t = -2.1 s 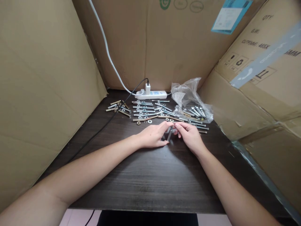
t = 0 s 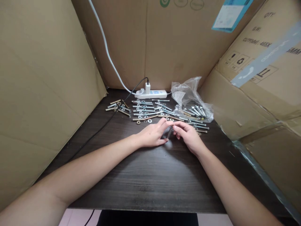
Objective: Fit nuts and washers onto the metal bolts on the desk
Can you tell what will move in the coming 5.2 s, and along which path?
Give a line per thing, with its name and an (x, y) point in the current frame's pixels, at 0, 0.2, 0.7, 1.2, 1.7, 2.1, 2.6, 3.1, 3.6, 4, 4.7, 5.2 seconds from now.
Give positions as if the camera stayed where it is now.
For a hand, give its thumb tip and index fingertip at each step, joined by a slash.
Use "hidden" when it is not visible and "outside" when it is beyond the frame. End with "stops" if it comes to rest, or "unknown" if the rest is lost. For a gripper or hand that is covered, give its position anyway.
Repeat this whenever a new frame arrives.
silver bolt: (169, 133) (169, 133) (169, 130) (170, 131) (171, 135) (172, 135) (172, 136) (171, 136) (171, 136) (172, 135) (173, 133) (173, 125)
silver nut: hidden hidden hidden (191, 137) (174, 127) (175, 126) (175, 126) (175, 125) (175, 126) (174, 125) (176, 125) (181, 122)
left hand: (167, 141)/(174, 125) (166, 140)/(175, 125) (167, 139)/(172, 124) (168, 140)/(172, 124) (170, 144)/(176, 125) (170, 145)/(177, 125) (170, 145)/(177, 130) (169, 145)/(176, 132) (169, 145)/(176, 132) (169, 145)/(177, 132) (169, 143)/(175, 129) (168, 130)/(166, 132)
right hand: (173, 127)/(170, 127) (173, 128)/(171, 127) (194, 130)/(196, 132) (191, 139)/(191, 137) (176, 125)/(173, 124) (177, 125)/(173, 124) (176, 126)/(173, 124) (176, 127)/(173, 124) (176, 127)/(172, 124) (177, 126)/(172, 123) (177, 126)/(174, 124) (181, 122)/(182, 120)

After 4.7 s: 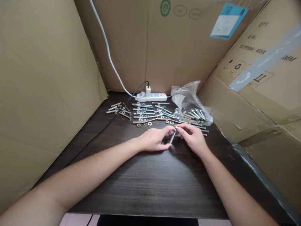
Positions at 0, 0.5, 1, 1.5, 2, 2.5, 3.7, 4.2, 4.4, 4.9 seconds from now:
silver bolt: (173, 136) (173, 128) stops
left hand: (170, 146)/(176, 132) (168, 133)/(167, 135) (166, 127)/(164, 130) (166, 127)/(162, 133) (165, 126)/(164, 128) (165, 123)/(163, 128) (166, 124)/(162, 132) (165, 124)/(162, 131) (166, 126)/(164, 129) (166, 126)/(162, 133)
right hand: (177, 129)/(174, 127) (182, 125)/(182, 123) (180, 125)/(177, 127) (178, 125)/(179, 129) (177, 126)/(177, 130) (178, 126)/(178, 129) (178, 126)/(177, 128) (179, 125)/(179, 128) stops

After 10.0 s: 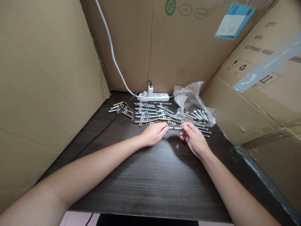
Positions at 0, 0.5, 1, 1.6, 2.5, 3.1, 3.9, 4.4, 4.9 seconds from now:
brass-coloured bolt: hidden hidden hidden (191, 135) (191, 135) (191, 135) (194, 136) (157, 118) (154, 119)
left hand: (169, 128)/(167, 134) (169, 128)/(166, 133) (169, 129)/(168, 131) (168, 129)/(169, 133) (165, 131)/(167, 135) (165, 132)/(167, 136) (190, 137)/(188, 134) (156, 122)/(155, 122) (151, 123)/(151, 121)
right hand: (183, 125)/(181, 128) (183, 127)/(183, 127) (181, 127)/(180, 127) (190, 113)/(190, 118) (208, 114)/(207, 115) (207, 137)/(203, 136) (208, 126)/(204, 124) (180, 121)/(178, 119) (175, 125)/(173, 124)

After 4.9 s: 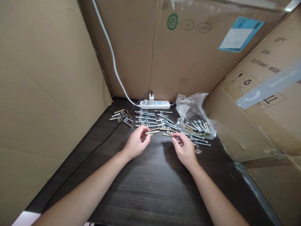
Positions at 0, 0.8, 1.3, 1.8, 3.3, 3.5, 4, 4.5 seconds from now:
brass-coloured bolt: (153, 132) (161, 138) (160, 142) (155, 147) (153, 138) (153, 139) (154, 139) (158, 144)
left hand: (150, 136)/(150, 134) (155, 140)/(156, 138) (159, 145)/(159, 143) (163, 147)/(162, 150) (158, 141)/(150, 150) (158, 141)/(150, 151) (159, 142)/(151, 151) (163, 148)/(154, 156)
right hand: (173, 139)/(172, 136) (171, 143)/(169, 139) (166, 147)/(163, 142) (162, 150)/(158, 149) (200, 155)/(200, 154) (201, 156)/(199, 153) (200, 155)/(199, 153) (196, 146)/(201, 149)

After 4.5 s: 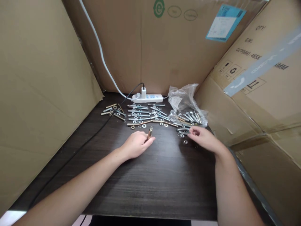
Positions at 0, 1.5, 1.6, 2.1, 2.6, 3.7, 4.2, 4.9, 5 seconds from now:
brass-coloured bolt: (150, 134) (152, 135) (151, 134) (152, 136) (154, 137) (157, 142) (154, 136) (155, 137) (157, 139)
brass-coloured flat washer: (189, 133) (154, 132) (153, 131) (155, 133) (155, 136) (158, 141) (156, 135) (157, 136) (159, 138)
small spring washer: hidden hidden hidden hidden (184, 131) (161, 139) (158, 132) (159, 134) (160, 136)
brass-coloured nut: (185, 142) (185, 142) (185, 142) (185, 142) (185, 142) (185, 142) (185, 142) (174, 134) (167, 136)
left hand: (155, 138)/(147, 146) (156, 141)/(149, 145) (155, 139)/(149, 144) (156, 141)/(148, 146) (156, 143)/(149, 147) (158, 149)/(151, 149) (157, 143)/(150, 145) (157, 145)/(149, 147) (157, 146)/(150, 147)
right hand: (187, 135)/(192, 137) (172, 135)/(165, 129) (185, 128)/(181, 127) (196, 147)/(195, 143) (184, 135)/(186, 134) (162, 137)/(161, 138) (184, 129)/(185, 131) (174, 137)/(174, 134) (168, 139)/(168, 135)

